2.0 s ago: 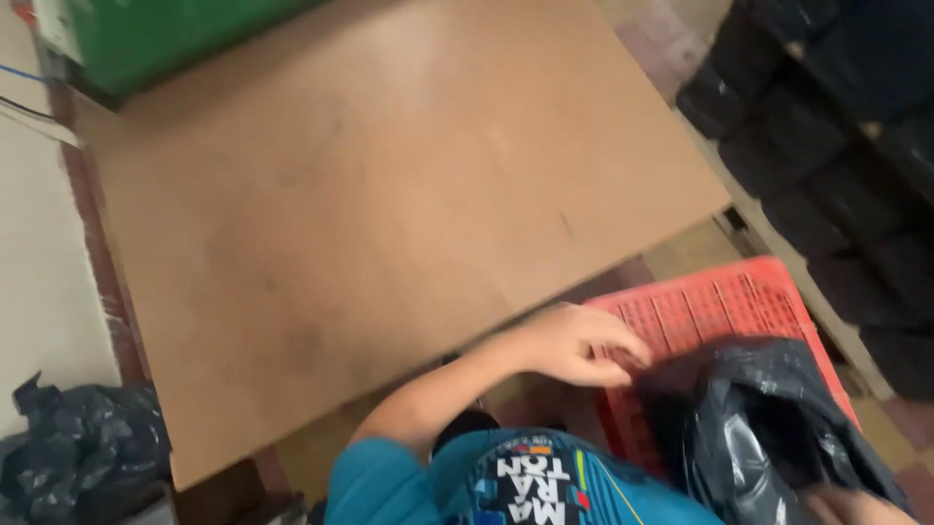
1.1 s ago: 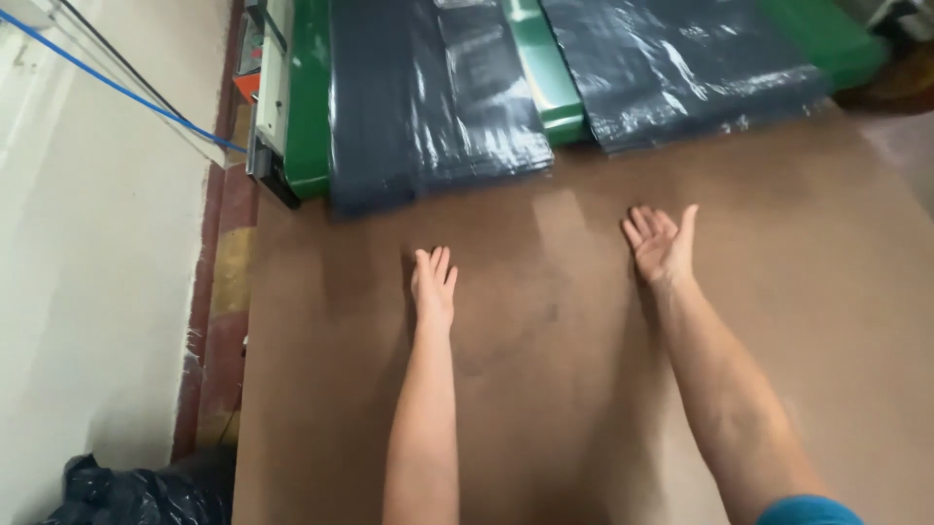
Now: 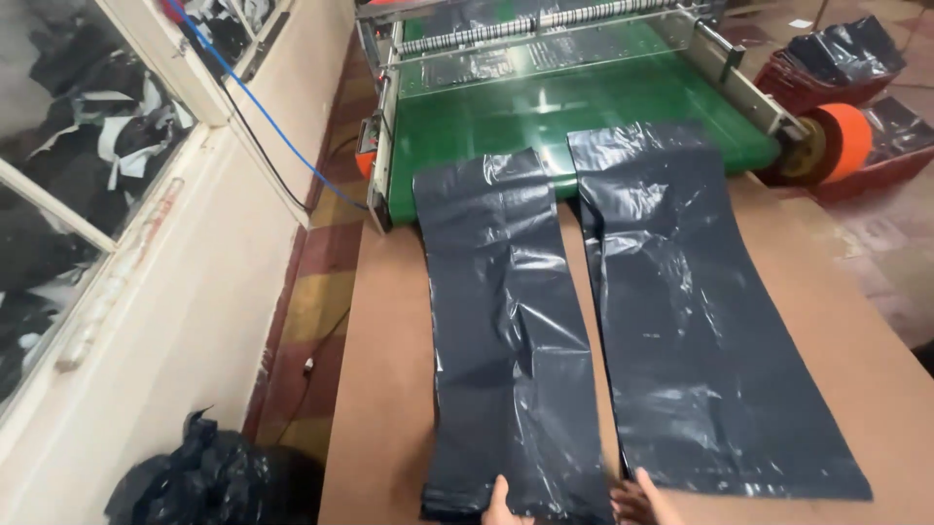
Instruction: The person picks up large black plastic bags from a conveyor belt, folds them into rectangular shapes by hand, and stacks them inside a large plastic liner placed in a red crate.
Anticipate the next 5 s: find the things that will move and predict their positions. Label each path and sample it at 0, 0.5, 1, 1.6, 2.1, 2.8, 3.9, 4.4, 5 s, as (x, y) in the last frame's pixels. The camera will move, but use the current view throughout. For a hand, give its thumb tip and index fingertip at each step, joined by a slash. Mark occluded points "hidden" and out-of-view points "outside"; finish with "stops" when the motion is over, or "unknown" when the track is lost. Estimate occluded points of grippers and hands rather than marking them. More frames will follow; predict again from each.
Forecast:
stack of black plastic bags: hidden (546, 490) outside (497, 428) (472, 390) (474, 417) (493, 412) (492, 411) (502, 454)
right hand: (634, 465)/(612, 483) outside/(639, 524) outside (558, 359)/(565, 360) (549, 342)/(552, 347) (626, 507)/(629, 494) (545, 348)/(582, 339) (534, 335)/(546, 334) (604, 467)/(595, 457)

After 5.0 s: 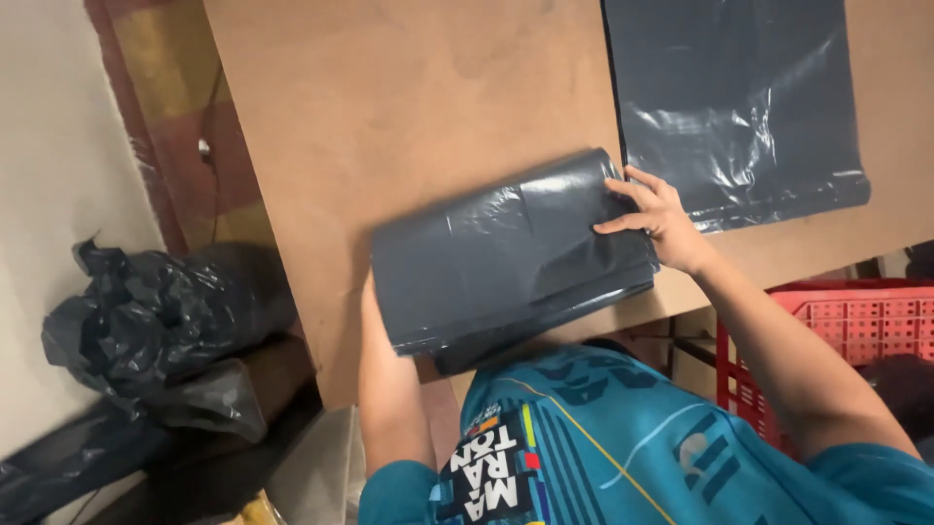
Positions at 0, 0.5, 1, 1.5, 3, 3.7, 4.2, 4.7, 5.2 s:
stack of black plastic bags: (511, 260) (506, 259) (513, 256) (512, 272) (492, 216) (451, 218) stops
stack of black plastic bags: (737, 95) (737, 95) (737, 95) (737, 95) (737, 95) (735, 26) outside (860, 20) outside
left hand: (420, 230)/(436, 219) (397, 265)/(377, 252) (509, 285)/(481, 249) (437, 272)/(418, 245) (407, 218)/(377, 220) (693, 246)/(693, 202) (700, 245)/(684, 190) (689, 250)/(694, 238) (899, 444)/(869, 444)
right hand: (613, 236)/(602, 227) (620, 235)/(597, 241) (507, 316)/(496, 264) (566, 189)/(545, 158) (606, 237)/(592, 221) (813, 176)/(865, 178) (852, 108)/(871, 87) outside outside

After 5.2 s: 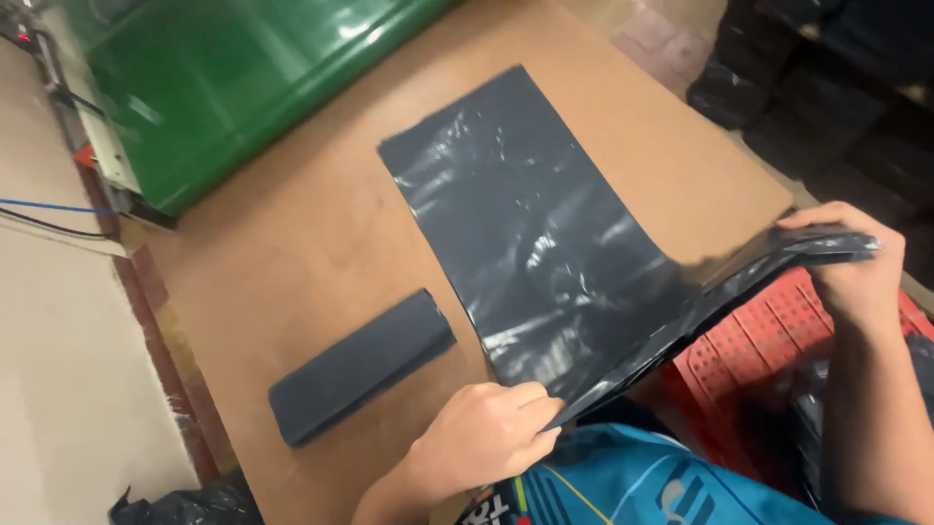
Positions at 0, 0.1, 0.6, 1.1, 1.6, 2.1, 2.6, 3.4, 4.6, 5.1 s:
stack of black plastic bags: (576, 277) (562, 248) (508, 171) (517, 174) (507, 173) (503, 173) (501, 170) (539, 184) (558, 197) (562, 197)
left hand: (548, 414)/(526, 422) (526, 371)/(494, 379) (373, 162)/(394, 160) (430, 212)/(415, 225) (428, 204)/(412, 219) (425, 219)/(420, 227) (431, 217)/(418, 215) (402, 201)/(442, 190) (540, 249)/(528, 227) (533, 299)/(501, 270)
right hand: (780, 235)/(785, 224) (746, 202)/(760, 191) (535, 74)/(540, 63) (529, 94)/(529, 86) (522, 95)/(527, 88) (506, 95)/(527, 75) (501, 88)/(521, 76) (572, 126)/(563, 119) (541, 236)/(529, 221) (606, 193)/(620, 157)

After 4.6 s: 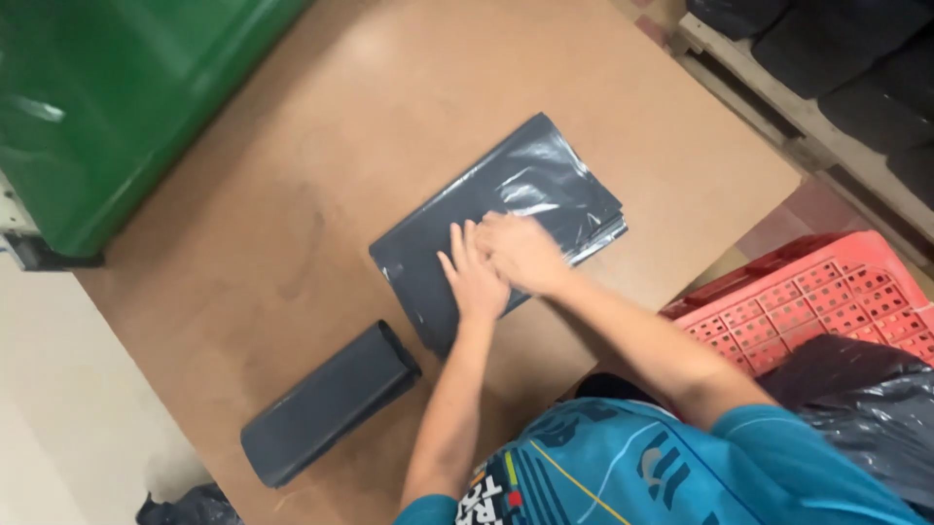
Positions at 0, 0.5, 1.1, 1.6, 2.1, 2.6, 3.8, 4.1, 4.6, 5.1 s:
stack of black plastic bags: (499, 226) (502, 225) (502, 257) (518, 268) (514, 270) (512, 288) outside outside outside outside
large black plastic liner: (861, 405) (861, 405) (861, 405) (861, 405) (861, 405) (861, 405) (861, 405) (861, 405) (780, 370) (804, 414)
left hand: (495, 260)/(479, 236) (492, 315)/(454, 286) (490, 264)/(497, 248) (428, 314)/(436, 303) (433, 322)/(410, 323) (430, 327)/(403, 320) outside outside outside/(892, 513) outside
right hand: (491, 254)/(476, 237) (567, 185)/(582, 138) (496, 229)/(497, 227) (547, 291)/(536, 283) (591, 230)/(619, 214) (592, 258)/(607, 237) outside outside outside outside

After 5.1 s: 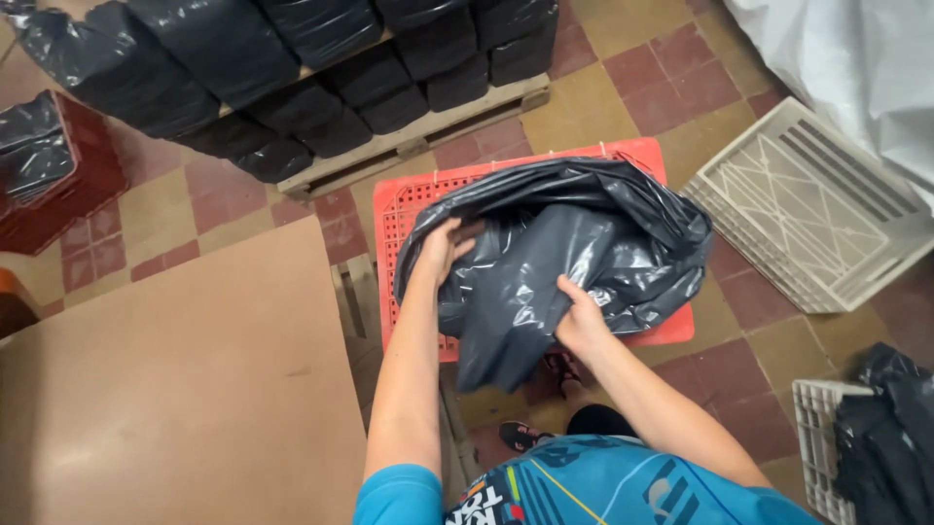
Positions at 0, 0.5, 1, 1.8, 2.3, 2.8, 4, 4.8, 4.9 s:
stack of black plastic bags: (533, 292) (568, 253) (542, 232) (525, 225) (517, 217) (534, 226) (530, 236) stops
large black plastic liner: (562, 245) (570, 247) (555, 242) (558, 229) (555, 193) (543, 246) (549, 211) (529, 233) (529, 233)
left hand: (461, 219)/(471, 209) (480, 257)/(458, 248) (459, 207)/(437, 214) (430, 234)/(432, 243) (412, 223)/(422, 225) (437, 242)/(424, 242) (390, 443)/(384, 426) outside outside
right hand: (561, 272)/(547, 272) (621, 211)/(604, 209) (540, 230)/(529, 235) (516, 225)/(517, 226) (524, 234)/(521, 231) (511, 241)/(510, 245) (605, 243)/(580, 215) (451, 415)/(441, 423) (445, 431)/(436, 437)

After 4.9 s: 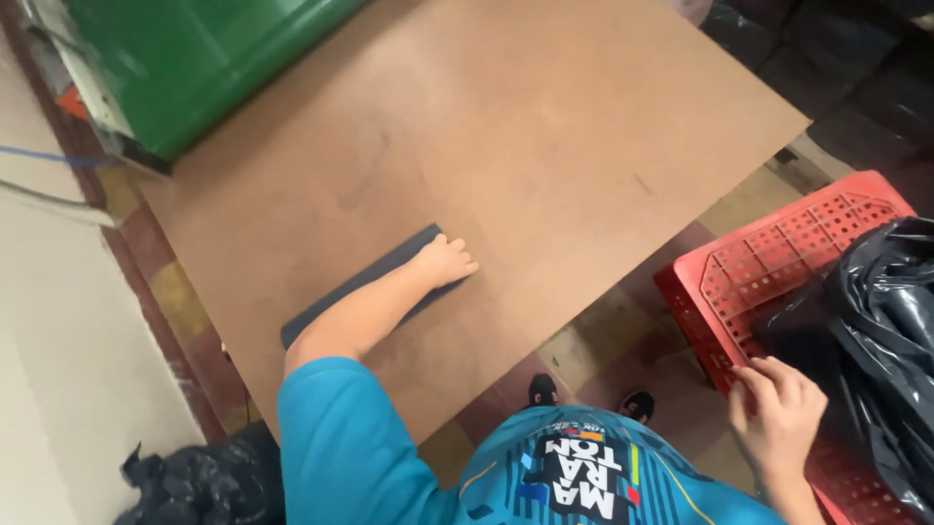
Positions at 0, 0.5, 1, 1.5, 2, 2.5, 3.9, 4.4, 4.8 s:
stack of black plastic bags: (365, 283) (431, 313) (635, 328) outside outside outside outside outside outside
large black plastic liner: (868, 350) (868, 350) (868, 350) (868, 350) (868, 350) (859, 387) (861, 370) (860, 391) (855, 383)
left hand: (462, 265)/(469, 267) (431, 297)/(456, 292) (588, 328)/(604, 303) outside outside/(929, 302) (824, 348)/(819, 347) outside outside outside
right hand: (743, 380)/(740, 374) (630, 351)/(631, 341) (577, 399)/(582, 299) outside outside outside outside outside outside

